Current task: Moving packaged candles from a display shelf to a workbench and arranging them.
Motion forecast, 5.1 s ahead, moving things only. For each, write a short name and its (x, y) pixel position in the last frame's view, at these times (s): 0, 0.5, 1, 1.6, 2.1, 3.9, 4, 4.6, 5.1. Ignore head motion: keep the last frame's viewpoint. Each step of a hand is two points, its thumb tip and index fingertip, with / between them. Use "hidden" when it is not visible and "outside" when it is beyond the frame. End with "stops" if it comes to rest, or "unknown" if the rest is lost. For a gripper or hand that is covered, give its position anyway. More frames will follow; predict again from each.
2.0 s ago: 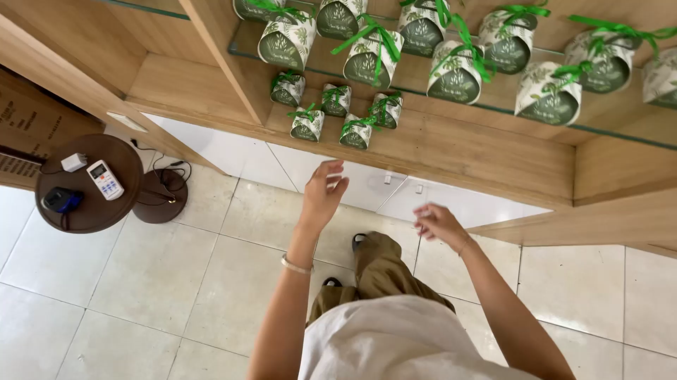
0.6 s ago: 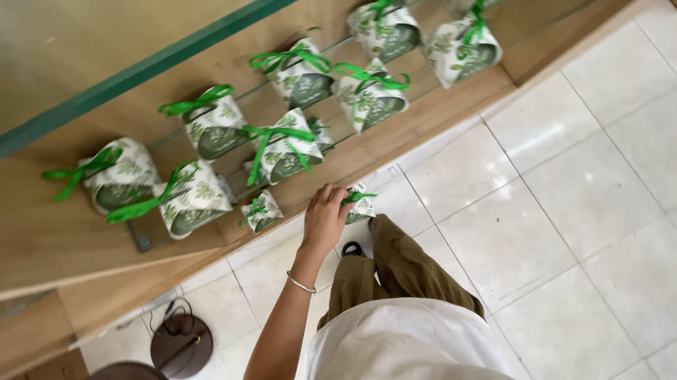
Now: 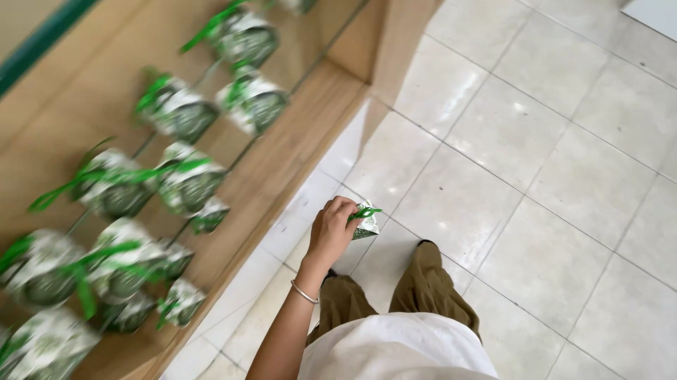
small green and white leaf-print candle box with green ribbon: (364, 221) (554, 130) outside outside outside outside outside outside outside
left hand: (360, 220)/(353, 214) (539, 128)/(538, 121) outside outside outside outside outside outside outside

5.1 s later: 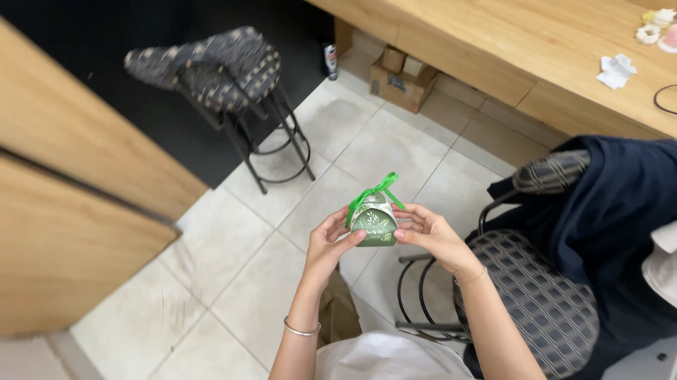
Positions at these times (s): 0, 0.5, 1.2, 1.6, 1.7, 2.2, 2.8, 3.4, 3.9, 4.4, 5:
small green and white leaf-print candle box with green ribbon: (373, 221) (385, 91) (464, 5) outside outside outside outside outside outside hidden hidden
left hand: (364, 232)/(351, 205) (374, 96)/(373, 83) (455, 6)/outside outside outside (458, 10)/(456, 10) (462, 15)/(459, 17) outside (385, 7)/(374, 7) (341, 111)/(323, 117) (346, 286)/(339, 311)
right hand: (397, 232)/(391, 207) (399, 98)/(405, 84) (464, 8)/(470, 0) outside outside outside outside outside outside (338, 96)/(327, 97) (319, 275)/(314, 287)

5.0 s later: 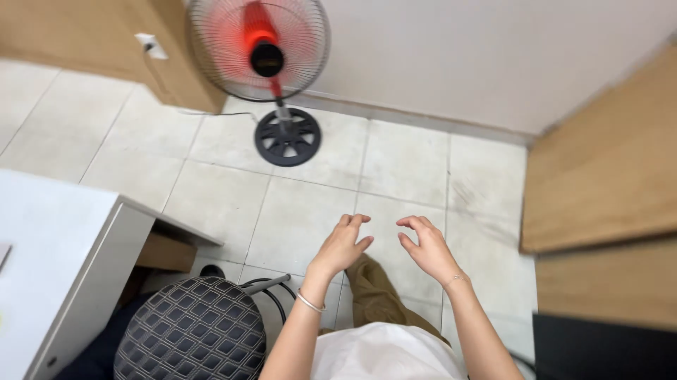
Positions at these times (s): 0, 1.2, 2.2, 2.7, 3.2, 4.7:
left hand: (371, 238)/(366, 218) (64, 64)/(58, 64) outside outside outside outside
right hand: (399, 235)/(397, 225) (103, 60)/(100, 59) unknown

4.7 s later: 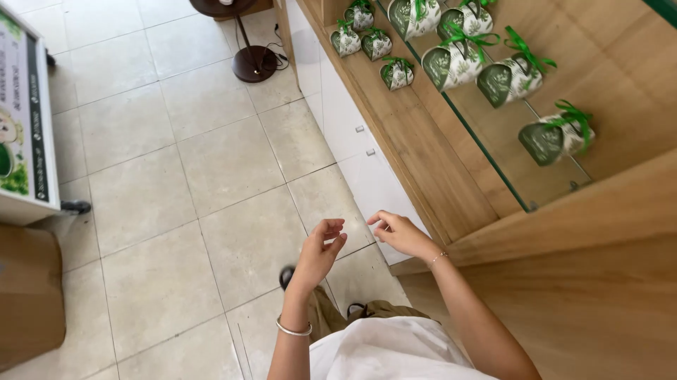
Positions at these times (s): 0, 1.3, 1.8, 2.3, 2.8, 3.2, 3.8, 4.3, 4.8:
small green and white leaf-print candle box with green ribbon: (397, 73) (383, 30) (361, 27) outside outside (243, 149) outside outside hidden
left hand: (345, 234)/(342, 223) (332, 55)/(338, 51) (335, 48)/(347, 40) (309, 43)/(348, 34) (297, 84)/(316, 105) (298, 207)/(300, 225) outside outside outside
right hand: (376, 233)/(370, 226) (398, 77)/(409, 68) (378, 83)/(384, 81) (334, 44)/(337, 42) (309, 97)/(320, 107) (261, 222)/(284, 243) outside outside outside

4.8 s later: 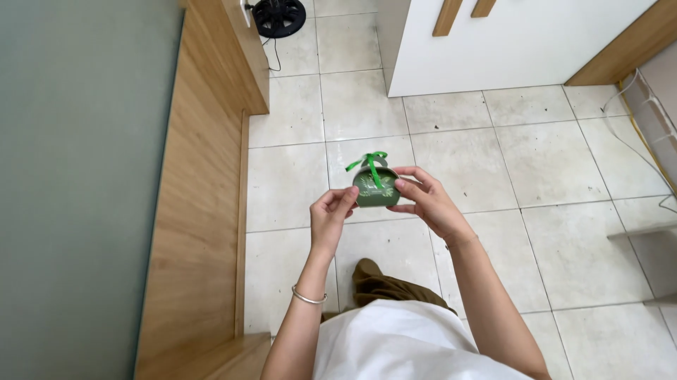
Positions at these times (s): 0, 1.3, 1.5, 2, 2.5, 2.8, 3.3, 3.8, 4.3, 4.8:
small green and white leaf-print candle box with green ribbon: (376, 184) outside outside outside outside outside outside outside outside outside
left hand: (353, 192)/(356, 197) outside outside outside outside outside outside outside outside outside
right hand: (399, 184)/(391, 176) outside outside outside outside outside outside outside outside outside

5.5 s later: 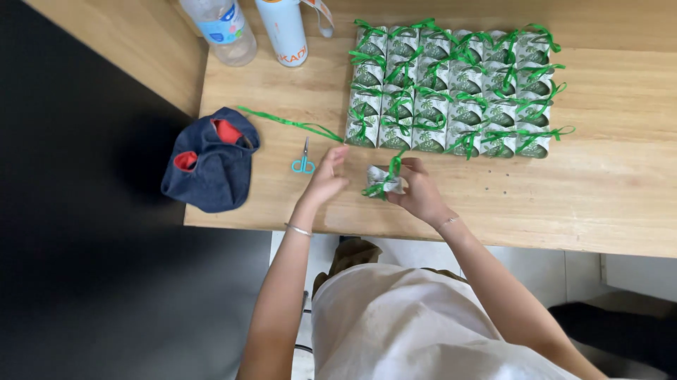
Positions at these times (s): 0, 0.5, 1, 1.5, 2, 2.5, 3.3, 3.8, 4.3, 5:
small green and white leaf-print candle box with green ribbon: (383, 182) (359, 165) (362, 161) (364, 162) (364, 162) (364, 162) hidden hidden hidden hidden
left hand: (347, 182)/(346, 147) (353, 169)/(349, 133) (351, 163)/(345, 131) (339, 212)/(333, 199) (395, 270)/(379, 257) outside outside outside outside outside
right hand: (388, 197)/(384, 168) (362, 177)/(359, 150) (364, 175)/(366, 149) (399, 188)/(392, 182) (423, 246)/(413, 244) outside outside outside outside outside

